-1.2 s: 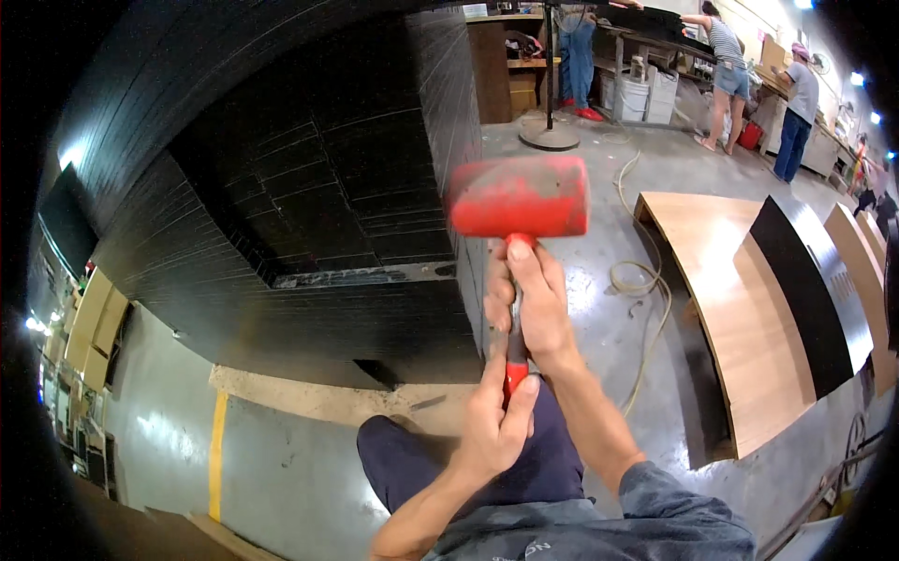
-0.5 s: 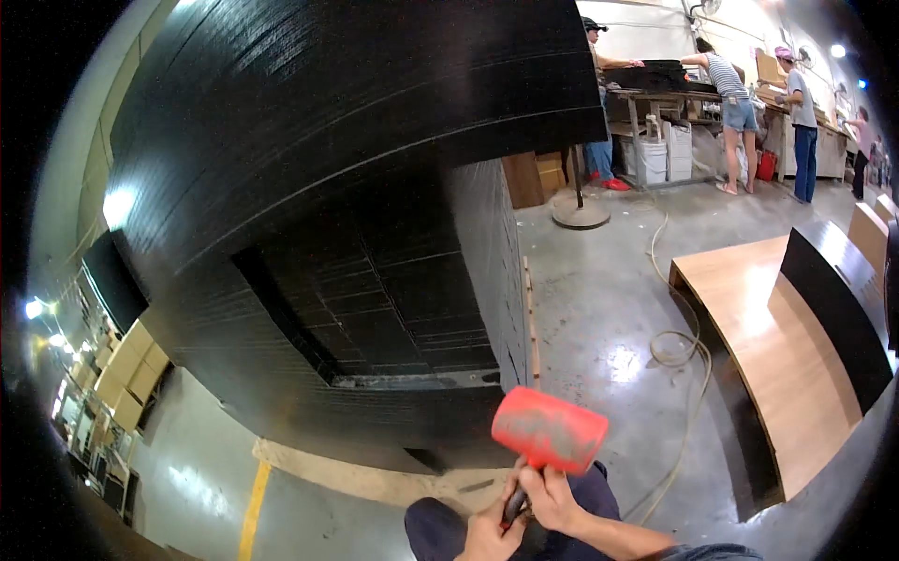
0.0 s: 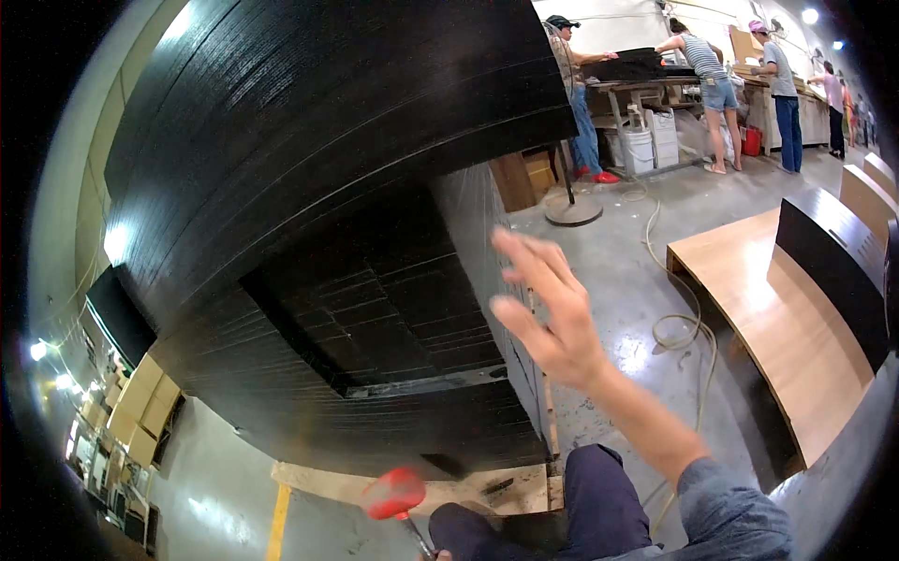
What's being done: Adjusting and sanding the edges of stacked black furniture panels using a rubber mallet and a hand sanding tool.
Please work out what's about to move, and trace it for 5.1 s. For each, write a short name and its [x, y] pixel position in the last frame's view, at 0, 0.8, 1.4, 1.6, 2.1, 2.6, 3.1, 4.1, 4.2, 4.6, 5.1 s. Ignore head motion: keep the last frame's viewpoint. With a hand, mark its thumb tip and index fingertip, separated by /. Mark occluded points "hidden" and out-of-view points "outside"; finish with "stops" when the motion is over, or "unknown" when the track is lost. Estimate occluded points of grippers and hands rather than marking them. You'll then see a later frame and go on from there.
red rubber mallet: [398, 501] [476, 448] [601, 256] [532, 242] [550, 241] [584, 262] [524, 396] [376, 380] [378, 435] [398, 438] [421, 419]
left hand: [447, 550]/[445, 555] [508, 530]/[496, 516] [584, 425]/[587, 401] [575, 403]/[575, 368] [566, 402]/[573, 380] [564, 422]/[570, 393] [540, 480]/[520, 454] [482, 402]/[477, 411] [481, 415]/[478, 427] [490, 418]/[493, 435] [489, 427]/[487, 437]
right hand: [498, 304]/[505, 239] [484, 522]/[480, 473] [595, 329]/[566, 300] [547, 304]/[518, 295] [557, 303]/[524, 286] [573, 327]/[544, 305] [506, 454]/[503, 427] [493, 394]/[512, 340] [492, 396]/[509, 341] unknown

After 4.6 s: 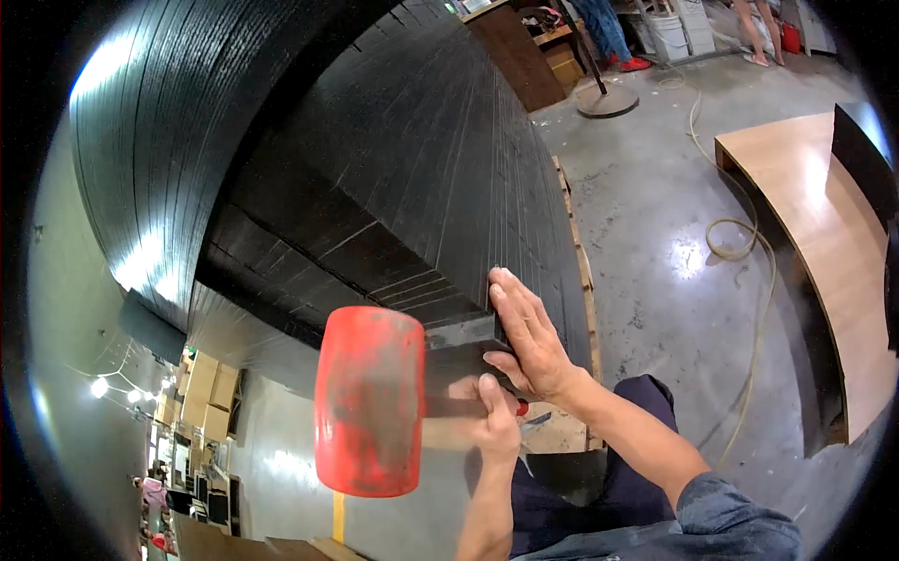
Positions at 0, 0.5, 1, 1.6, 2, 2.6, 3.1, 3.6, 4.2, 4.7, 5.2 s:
red rubber mallet: [382, 407] [421, 373] [446, 363] [470, 363] [626, 316] [563, 248] [612, 253] [670, 294] hidden hidden [697, 404]
small flat dark sanding tool: [538, 418] [538, 418] [538, 418] [538, 418] [538, 418] [538, 418] [538, 418] [538, 418] [538, 418] [546, 429] [554, 440]
left hand: [487, 376]/[496, 393] [499, 377]/[498, 387] [500, 377]/[497, 386] [504, 399]/[502, 403] [580, 447]/[557, 419] [547, 446]/[533, 426] [547, 449]/[533, 430] [517, 466]/[505, 452] [504, 458]/[501, 452] [518, 450]/[515, 444] [512, 453]/[508, 446]

